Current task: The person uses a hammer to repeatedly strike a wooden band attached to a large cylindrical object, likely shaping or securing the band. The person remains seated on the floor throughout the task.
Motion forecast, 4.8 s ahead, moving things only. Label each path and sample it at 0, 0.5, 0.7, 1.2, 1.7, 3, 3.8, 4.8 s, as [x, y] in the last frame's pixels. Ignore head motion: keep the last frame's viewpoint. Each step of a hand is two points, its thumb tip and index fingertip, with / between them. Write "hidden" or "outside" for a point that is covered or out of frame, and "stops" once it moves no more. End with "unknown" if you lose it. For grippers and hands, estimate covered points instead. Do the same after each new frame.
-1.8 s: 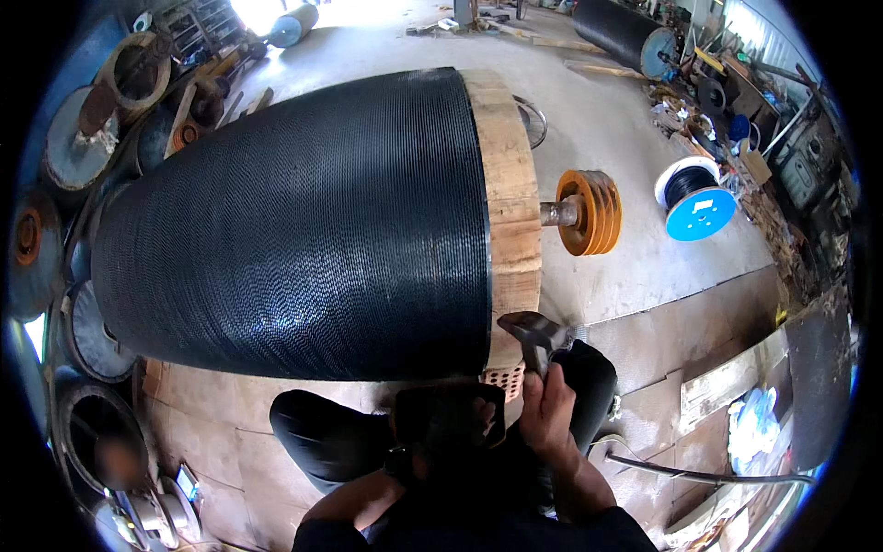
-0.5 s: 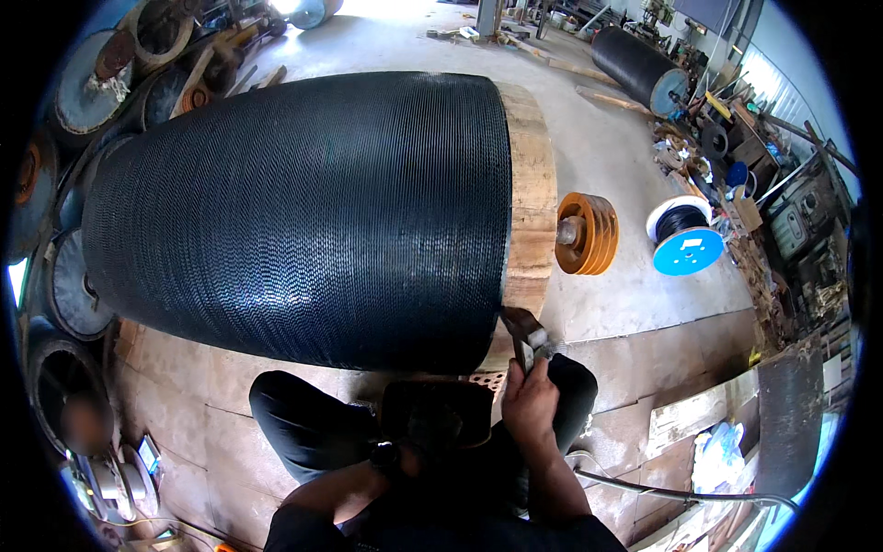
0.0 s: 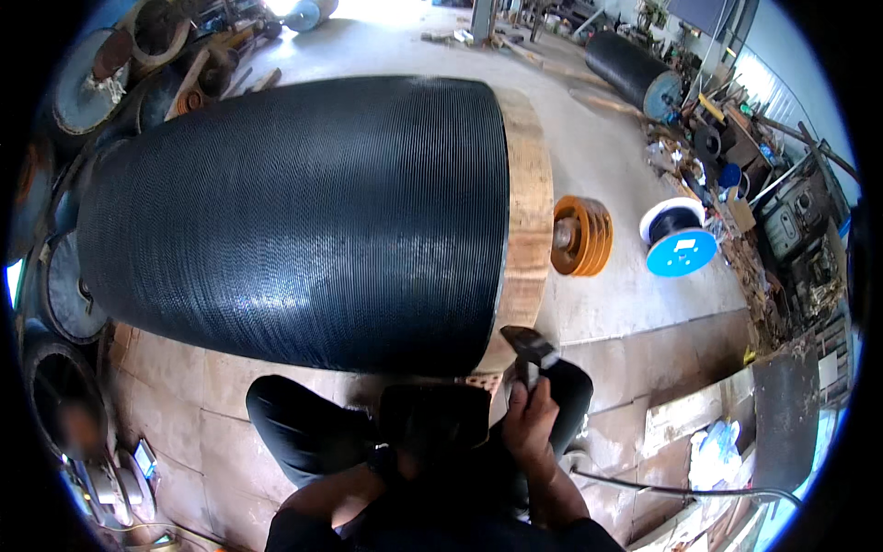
steel hammer: [531, 355] [541, 369] [540, 367] [497, 398] [500, 395] [510, 393] [496, 424] [580, 385]
left hand: [456, 421]/[453, 416] [454, 428]/[453, 411] [435, 431]/[434, 401] [423, 425]/[412, 390] [444, 418]/[444, 388] [442, 416]/[443, 405] [392, 406]/[395, 398] [437, 425]/[442, 417]
right hand: [519, 383]/[524, 389] [516, 372]/[523, 371] [524, 398]/[527, 406] [478, 432]/[495, 428] [479, 430]/[493, 427] [487, 425]/[500, 424] [475, 458]/[487, 460] [539, 402]/[542, 406]

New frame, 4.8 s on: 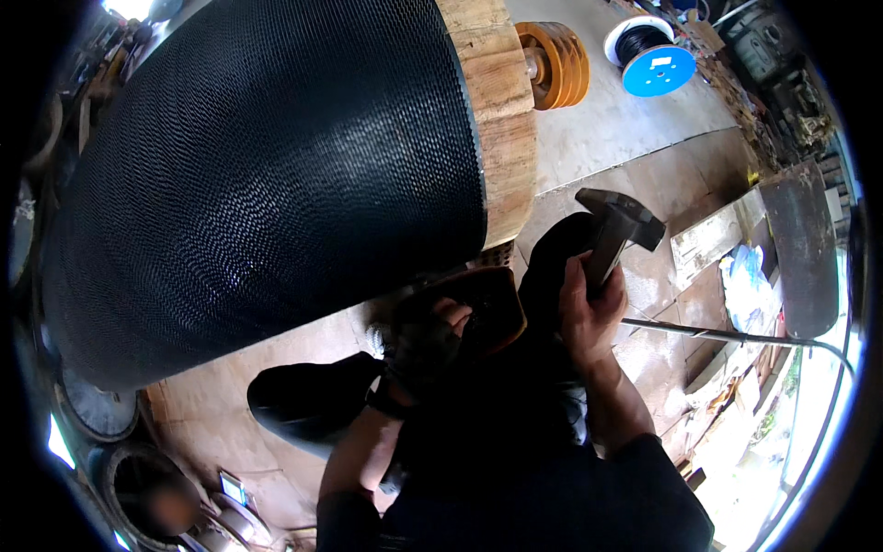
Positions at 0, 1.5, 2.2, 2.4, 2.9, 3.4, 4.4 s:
steel hammer: [615, 229] [543, 221] [533, 217] [528, 207] [525, 200] [563, 222] [619, 275]
large wooden drum wound with black cord: [290, 172] [254, 161] stops
left hand: [465, 319]/[467, 308] [312, 116]/[325, 83] [469, 212]/[471, 164] [482, 207]/[469, 146] [489, 197]/[451, 138] [480, 299]/[474, 264] [449, 258]/[449, 239]
right hand: [573, 261]/[579, 265] [554, 265]/[549, 252] [545, 264]/[546, 250] [543, 259]/[545, 239] [542, 253]/[550, 240] [553, 254]/[552, 232] [555, 262]/[555, 266]

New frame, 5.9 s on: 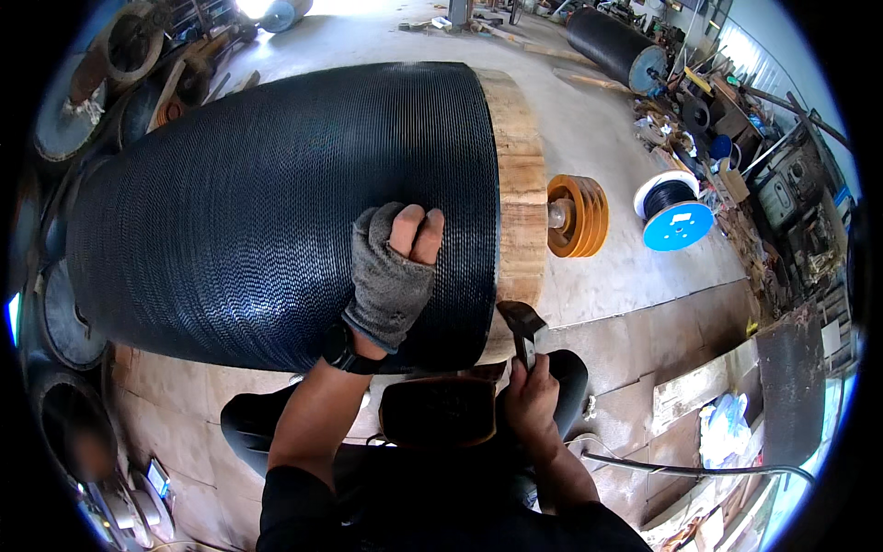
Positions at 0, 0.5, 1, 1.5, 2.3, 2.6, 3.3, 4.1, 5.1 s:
steel hammer: [523, 328] [574, 387] [517, 344] [523, 342] [578, 384] [604, 408] [580, 399] [544, 347] [515, 348]
left hand: [417, 239]/[442, 212] [410, 217]/[433, 189] [482, 330]/[494, 299] [495, 318]/[494, 264] [466, 430]/[471, 403] [464, 427]/[467, 417] [443, 305]/[457, 284] [427, 269]/[446, 252] [476, 333]/[494, 304]
right hand: [521, 362]/[524, 364] [540, 384]/[536, 383] [511, 384]/[522, 376] [517, 375]/[530, 360] [540, 385]/[537, 377] [547, 382]/[539, 375] [530, 381]/[529, 380] [527, 380]/[534, 372] [510, 385]/[522, 375]

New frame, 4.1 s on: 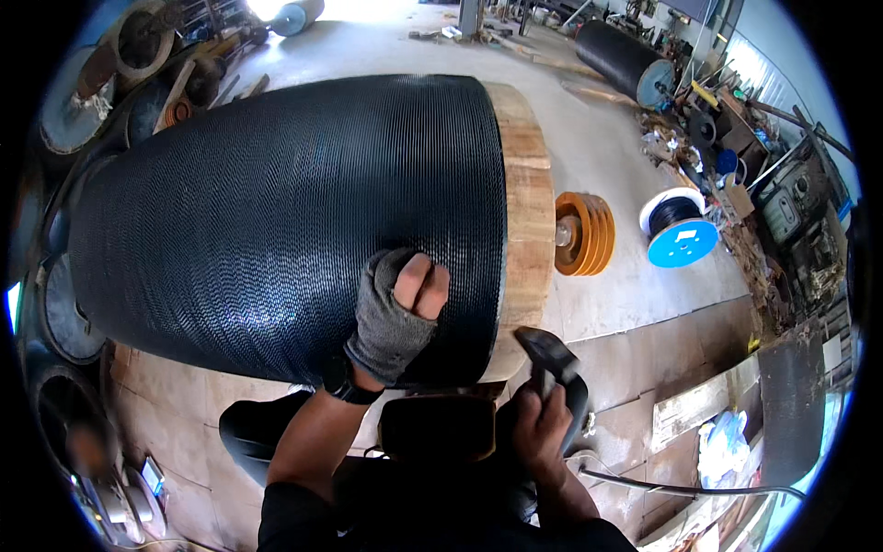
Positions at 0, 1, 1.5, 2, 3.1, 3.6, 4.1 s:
steel hammer: [545, 360] [516, 360] [522, 353] [520, 345] [559, 377] [561, 384] [556, 374]
left hand: [428, 283]/[447, 266] [476, 347]/[495, 319] [493, 339]/[496, 286] [467, 435]/[479, 403] [460, 364]/[473, 351] [440, 287]/[457, 273] [440, 278]/[456, 264]
right hand: [528, 393]/[534, 385] [510, 397]/[522, 387] [517, 393]/[531, 380] [520, 387]/[526, 382] [538, 407]/[534, 403] [523, 388]/[534, 386] [530, 397]/[535, 379]

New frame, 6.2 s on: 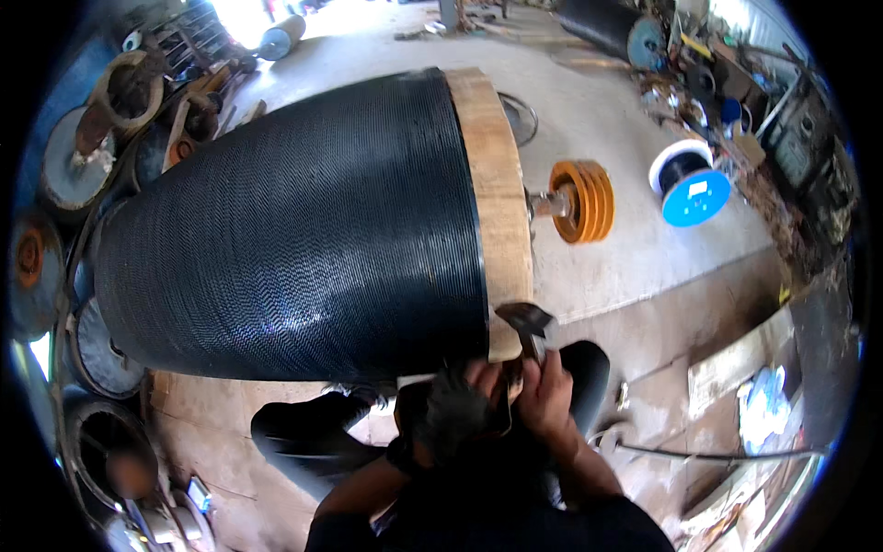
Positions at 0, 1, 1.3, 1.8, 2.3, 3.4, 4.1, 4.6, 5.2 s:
steel hammer: [527, 324] [530, 322] [525, 323] [572, 359] [540, 330] [531, 335] [535, 331] [543, 321] [529, 324]
left hand: [492, 389]/[497, 356] [497, 410]/[498, 395] [472, 366]/[477, 347] [429, 267]/[434, 250] [416, 259]/[431, 237] [480, 331]/[484, 303] [498, 316]/[476, 259] [495, 332]/[475, 287] [491, 424]/[495, 397]
right hand: [534, 364]/[537, 361] [536, 365]/[540, 370] [534, 363]/[535, 363] [547, 387]/[542, 383] [537, 365]/[538, 366] [524, 372]/[536, 363] [527, 367]/[542, 355] [543, 363]/[545, 349] [534, 359]/[534, 359]

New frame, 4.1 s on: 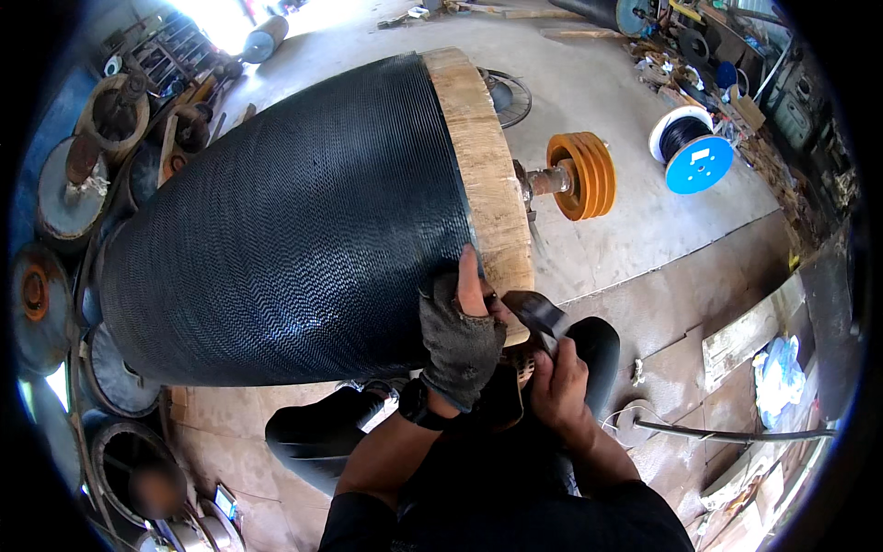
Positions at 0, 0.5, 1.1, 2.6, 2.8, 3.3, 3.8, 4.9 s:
steel hammer: [538, 317] [545, 306] [531, 309] [595, 358] [539, 305] [524, 321] [523, 313] [582, 325]
left hand: [497, 305]/[468, 249] [495, 323]/[468, 279] [502, 413]/[505, 385] [413, 254]/[418, 232] [405, 247]/[414, 220] [474, 316]/[476, 295] [474, 312]/[474, 266] [506, 402]/[506, 379]
right hand: [532, 355]/[546, 341] [549, 350]/[550, 335] [539, 346]/[540, 346] [544, 345]/[546, 347] [533, 349]/[539, 340] [527, 356]/[537, 349] [531, 351]/[539, 340] [560, 348]/[556, 345]

